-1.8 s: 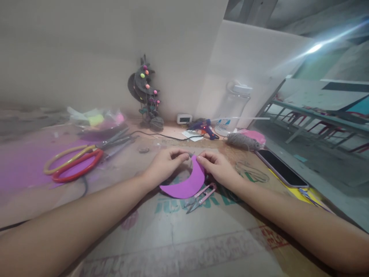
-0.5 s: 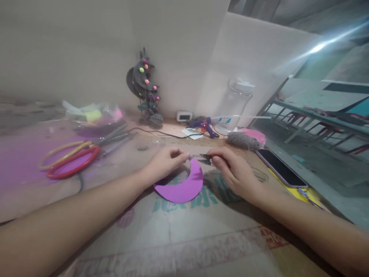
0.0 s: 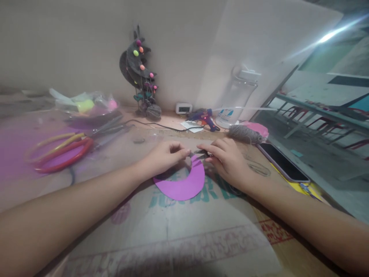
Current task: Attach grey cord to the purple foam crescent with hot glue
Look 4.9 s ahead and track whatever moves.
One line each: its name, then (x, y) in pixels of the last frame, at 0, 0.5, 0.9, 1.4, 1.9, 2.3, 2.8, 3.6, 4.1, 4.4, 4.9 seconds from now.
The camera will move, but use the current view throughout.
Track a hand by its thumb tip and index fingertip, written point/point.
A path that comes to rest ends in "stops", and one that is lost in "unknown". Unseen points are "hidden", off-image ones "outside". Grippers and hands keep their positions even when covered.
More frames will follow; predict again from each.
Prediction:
purple foam crescent: (190, 186) (189, 193) (188, 196) (187, 197) (187, 197) (187, 197) (185, 196) (187, 197) (186, 197) (187, 195) (190, 193)
pink thread snips: (204, 155) (203, 157) (201, 162) (200, 162) (200, 163) (200, 163) (198, 162) (198, 163) (198, 163) (202, 157) (209, 143)
grey cord: (191, 154) (192, 158) (193, 161) (193, 162) (193, 163) (193, 163) (192, 162) (192, 163) (192, 163) (193, 161) (192, 160)
left hand: (193, 151)/(187, 159) (193, 155)/(186, 163) (194, 159)/(188, 166) (195, 159)/(188, 167) (195, 160)/(187, 168) (194, 159)/(188, 167) (194, 159)/(188, 167) (194, 158)/(188, 166) (194, 158)/(188, 167) (193, 157)/(188, 165) (194, 156)/(188, 163)
right hand: (205, 159)/(199, 148) (206, 158)/(198, 149) (203, 163)/(196, 157) (202, 163)/(196, 158) (202, 164)/(196, 158) (203, 165)/(195, 157) (202, 164)/(195, 158) (202, 165)/(195, 158) (201, 164)/(195, 159) (205, 160)/(198, 151) (210, 147)/(202, 138)

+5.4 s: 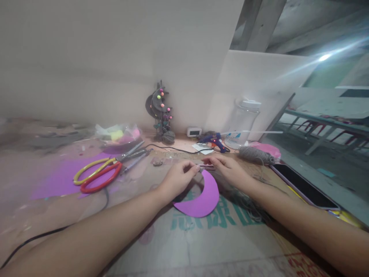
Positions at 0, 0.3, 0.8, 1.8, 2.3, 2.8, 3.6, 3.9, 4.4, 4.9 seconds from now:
purple foam crescent: (206, 201) (206, 198) (218, 160) (214, 151) (213, 149) (212, 149) (208, 148) (208, 151) stops
blue hot glue gun: (214, 141) (214, 141) (214, 141) (214, 141) (218, 139) (218, 135) (226, 168) (227, 172) (225, 173) (224, 172)
grey cord: (201, 169) (200, 168) (197, 164) (195, 164) (194, 163) (193, 162) (193, 163) (193, 165) stops
left hand: (200, 166)/(197, 173) (198, 165)/(195, 172) (196, 160)/(193, 162) (195, 161)/(194, 166) (192, 159)/(191, 164) (192, 159)/(192, 166) stops
right hand: (209, 160)/(202, 162) (213, 169)/(212, 165) (220, 165)/(223, 165) (215, 172)/(217, 168) (219, 148)/(221, 140) (213, 141)/(216, 145) (219, 174)/(220, 176) (220, 178)/(224, 180) stops

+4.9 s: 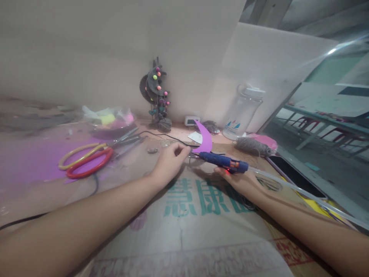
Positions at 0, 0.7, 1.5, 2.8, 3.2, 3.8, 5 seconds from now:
purple foam crescent: (206, 140) (207, 140) (206, 141) (219, 151) (216, 145) (213, 140) (221, 160)
blue hot glue gun: (223, 161) (223, 161) (223, 160) hidden (211, 128) stops
grey cord: (190, 154) (190, 154) (190, 155) (197, 157) (194, 154) (192, 155) (199, 163)
left hand: (189, 148)/(186, 155) (189, 148)/(186, 156) (190, 149)/(188, 155) (196, 155)/(192, 161) (193, 150)/(191, 157) (191, 148)/(189, 154) (199, 160)/(195, 166)

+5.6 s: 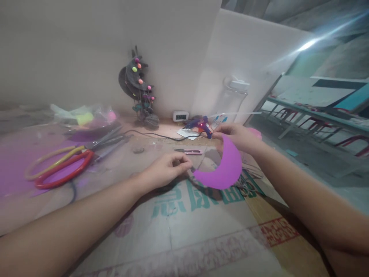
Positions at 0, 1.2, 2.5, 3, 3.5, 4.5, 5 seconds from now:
purple foam crescent: (229, 168) (224, 161) (211, 141) (213, 141) (211, 143) (220, 136) (212, 142)
grey cord: (193, 170) (191, 167) (186, 155) (190, 156) stops
left hand: (192, 166)/(189, 171) (191, 162)/(188, 168) (184, 151)/(182, 158) (188, 156)/(190, 153) (187, 155)/(187, 161) (175, 144)/(179, 146) (188, 154)/(188, 159)
right hand: (212, 136)/(213, 139) (201, 155)/(199, 160) (202, 152)/(204, 160) (201, 153)/(205, 165) (201, 154)/(204, 165) (209, 146)/(211, 160) (204, 152)/(207, 164)

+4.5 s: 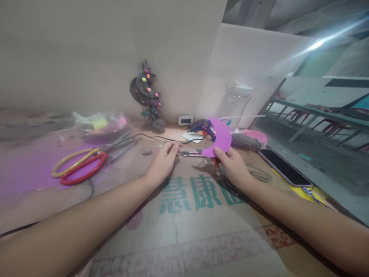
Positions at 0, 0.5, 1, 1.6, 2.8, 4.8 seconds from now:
purple foam crescent: (223, 138) (215, 145) (214, 146) (213, 145) (214, 144) (213, 150)
pink thread snips: (192, 154) (192, 154) (192, 154) (192, 154) (192, 154) (233, 124)
left hand: (180, 146)/(184, 148) (192, 156)/(192, 161) (193, 159)/(191, 164) (192, 157)/(191, 163) (195, 160)/(193, 161) (191, 158)/(189, 164)
right hand: (213, 148)/(214, 162) (207, 154)/(210, 166) (206, 156)/(209, 166) (202, 160)/(207, 170) (203, 158)/(209, 169) (232, 123)/(224, 124)

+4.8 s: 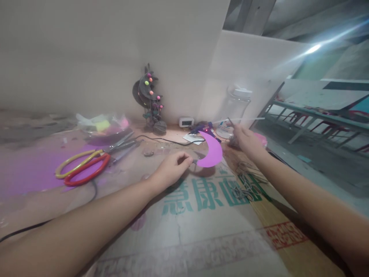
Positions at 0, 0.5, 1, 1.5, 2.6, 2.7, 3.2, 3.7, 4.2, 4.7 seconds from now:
purple foam crescent: (214, 152) (210, 150) (210, 151) (210, 152) (212, 149) (212, 149) (210, 143) (216, 169) (197, 188) (198, 185)
pink thread snips: (234, 127) (205, 164) (204, 164) (204, 166) (205, 163) (207, 162) (211, 192) stops
grey cord: (194, 162) (194, 162) (193, 164) (194, 165) (194, 163) (193, 162) (191, 154) stops
right hand: (233, 126)/(225, 126) (211, 163)/(204, 159) (209, 166)/(203, 160) (209, 166)/(203, 161) (213, 165)/(204, 157) (211, 171)/(203, 161) (217, 154)/(220, 155) (213, 168)/(212, 166) (213, 173)/(206, 172) (211, 160)/(206, 159)

